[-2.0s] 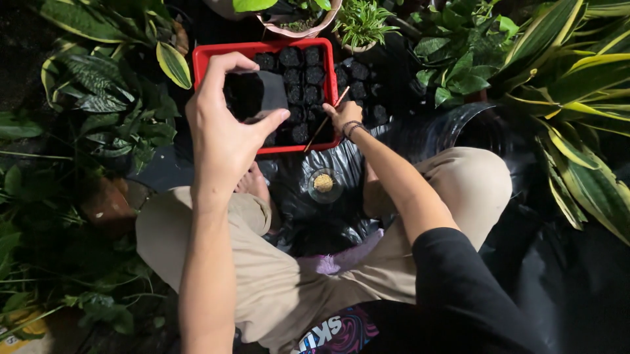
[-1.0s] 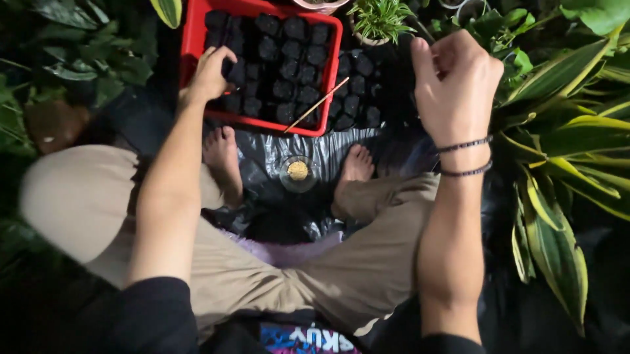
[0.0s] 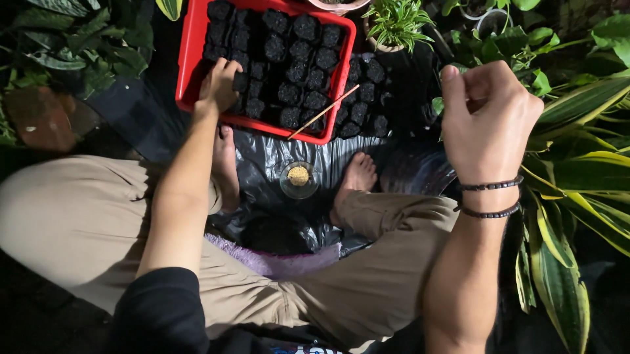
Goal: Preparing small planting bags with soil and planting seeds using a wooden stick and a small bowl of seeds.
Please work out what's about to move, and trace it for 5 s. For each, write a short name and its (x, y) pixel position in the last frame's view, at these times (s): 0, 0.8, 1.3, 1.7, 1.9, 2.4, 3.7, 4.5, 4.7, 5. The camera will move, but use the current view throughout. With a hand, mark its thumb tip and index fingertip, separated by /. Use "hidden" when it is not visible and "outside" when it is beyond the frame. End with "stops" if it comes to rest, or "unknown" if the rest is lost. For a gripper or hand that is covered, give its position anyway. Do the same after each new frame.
small black soil bag: hidden (242, 64) (241, 64) (243, 65) (239, 61) (264, 27) (322, 101) (277, 69) (273, 66) (269, 67)
left hand: (233, 90)/(239, 72) (234, 67)/(228, 69) (227, 69)/(229, 71) (228, 64)/(227, 66) (220, 58)/(220, 60) (243, 12)/(241, 15) (352, 156)/(344, 45) (294, 111)/(252, 31) (291, 108)/(244, 31) (290, 106)/(235, 21)
right hand: (452, 70)/(464, 91) (449, 74)/(461, 93) (451, 74)/(464, 93) (459, 76)/(472, 92) (462, 77)/(476, 91) (399, 106)/(423, 98) (302, 127)/(336, 60) (347, 97)/(357, 99) (343, 100)/(352, 103) (339, 101)/(347, 106)

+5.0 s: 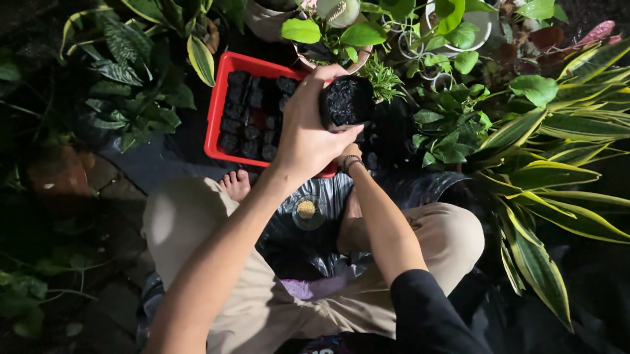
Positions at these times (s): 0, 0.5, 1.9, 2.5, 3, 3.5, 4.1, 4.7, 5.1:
small black soil bag: (346, 102) (345, 97) (358, 134) (367, 142) (368, 139) (368, 139) (370, 149) stops
wooden stick with red patterned end: hidden hidden (535, 171) (491, 179) (496, 197) (489, 194) (502, 183) (493, 182) (475, 188)
left hand: (359, 123)/(347, 76) (360, 125)/(349, 71) (362, 158)/(373, 110) (381, 163)/(384, 119) (361, 152)/(382, 113) (358, 152)/(386, 111) (364, 169)/(391, 128) stops
right hand: (329, 147)/(334, 151) (335, 138)/(338, 144) (454, 175)/(468, 185) (433, 189)/(412, 189) (447, 208)/(418, 205) (427, 208)/(408, 201) (423, 183)/(424, 181) (413, 180)/(417, 187) (407, 185)/(407, 190)

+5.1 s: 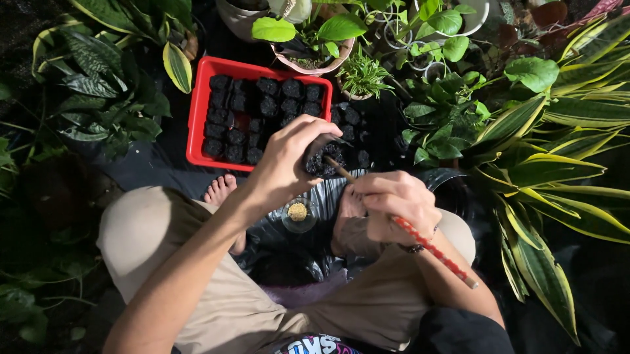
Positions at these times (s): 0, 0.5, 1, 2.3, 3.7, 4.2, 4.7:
small black soil bag: (326, 156) (330, 158) (329, 158) (326, 154) (331, 162) (332, 164) (335, 180)
wooden stick with red patterned end: (400, 221) (401, 216) (393, 221) (411, 207) (399, 210) (433, 199) (416, 165)
left hand: (325, 178)/(346, 133) (317, 176)/(346, 133) (319, 179)/(347, 134) (319, 178)/(343, 131) (325, 174)/(344, 137) (329, 177)/(346, 140) (323, 199)/(348, 162)
right hand: (367, 199)/(366, 205) (365, 196)/(363, 201) (352, 200)/(352, 201) (374, 177)/(371, 198) (368, 180)/(363, 201) (384, 171)/(385, 186) (373, 164)/(378, 167)

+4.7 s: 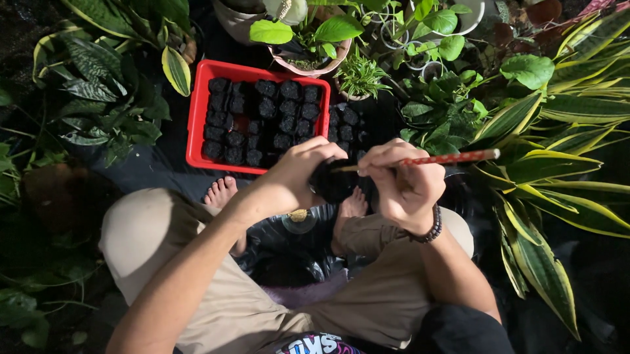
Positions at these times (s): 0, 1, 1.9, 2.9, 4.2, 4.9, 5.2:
small black soil bag: (334, 179) (333, 173) (335, 159) (331, 162) (332, 165) (332, 163) (331, 159)
wooden stick with red patterned end: (413, 162) (432, 159) (435, 155) (440, 161) (440, 154) (438, 164) (442, 171)
left hand: (322, 198)/(346, 161) (328, 194)/(350, 145) (329, 181)/(343, 131) (331, 181)/(344, 139) (328, 192)/(351, 145) (329, 187)/(347, 140) (331, 176)/(346, 135)
right hand: (371, 161)/(375, 164) (385, 154)/(392, 159) (391, 149)/(398, 154) (396, 148)/(405, 155) (392, 154)/(403, 155) (389, 153)/(398, 162) (390, 158)/(404, 166)

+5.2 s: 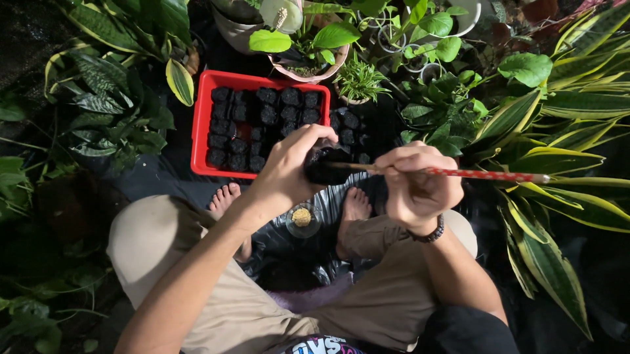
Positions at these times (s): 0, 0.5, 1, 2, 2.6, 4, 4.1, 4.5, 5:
small black soil bag: (328, 164) (326, 158) (323, 157) (328, 167) (325, 164) (307, 155) (309, 159) (322, 172) (323, 173)
wooden stick with red patterned end: (435, 172) (429, 170) (429, 155) (420, 142) (418, 146) (480, 148) (475, 172) (427, 235) (413, 234)
left hand: (329, 181)/(341, 140) (340, 182)/(338, 134) (330, 186)/(335, 136) (323, 188)/(339, 141) (331, 187)/(341, 142) (313, 174)/(317, 130) (309, 183)/(318, 135) (309, 188)/(330, 137) (314, 188)/(335, 143)
right hand: (384, 161)/(397, 168) (381, 155)/(394, 165) (385, 147)/(397, 154) (380, 146)/(386, 144) (377, 150)/(384, 149) (494, 147)/(486, 142) (476, 171)/(473, 169) (409, 231)/(408, 233) (393, 230)/(391, 225)

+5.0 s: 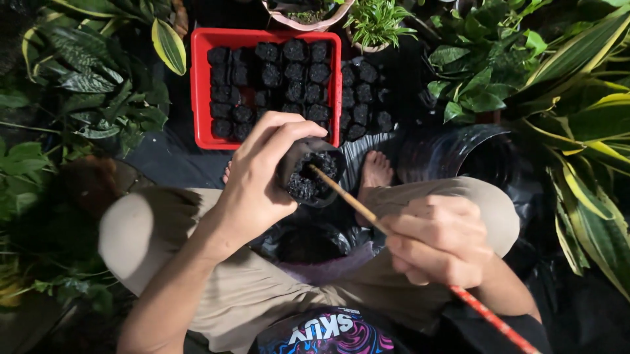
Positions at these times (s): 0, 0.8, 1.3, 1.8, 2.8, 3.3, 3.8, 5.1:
small black soil bag: (311, 172) (321, 183) (322, 181) (323, 181) (326, 182) (328, 185) (327, 180) (326, 176)
wooden stick with red patterned end: (423, 260) (470, 231) (462, 232) (419, 261) (448, 247) (435, 263) (444, 250) (409, 270)
left hand: (303, 188)/(322, 134) (311, 212)/(337, 151) (304, 211)/(337, 151) (309, 195)/(333, 152) (319, 213)/(339, 157) (319, 208)/(340, 153) (305, 196)/(337, 147) (308, 190)/(336, 141)
right hand: (396, 254)/(395, 244) (416, 210)/(417, 209) (405, 206)/(409, 210) (376, 225)/(379, 232) (398, 219)/(394, 221) (387, 229)/(388, 233) (400, 225)/(398, 226) (367, 235)/(369, 239)

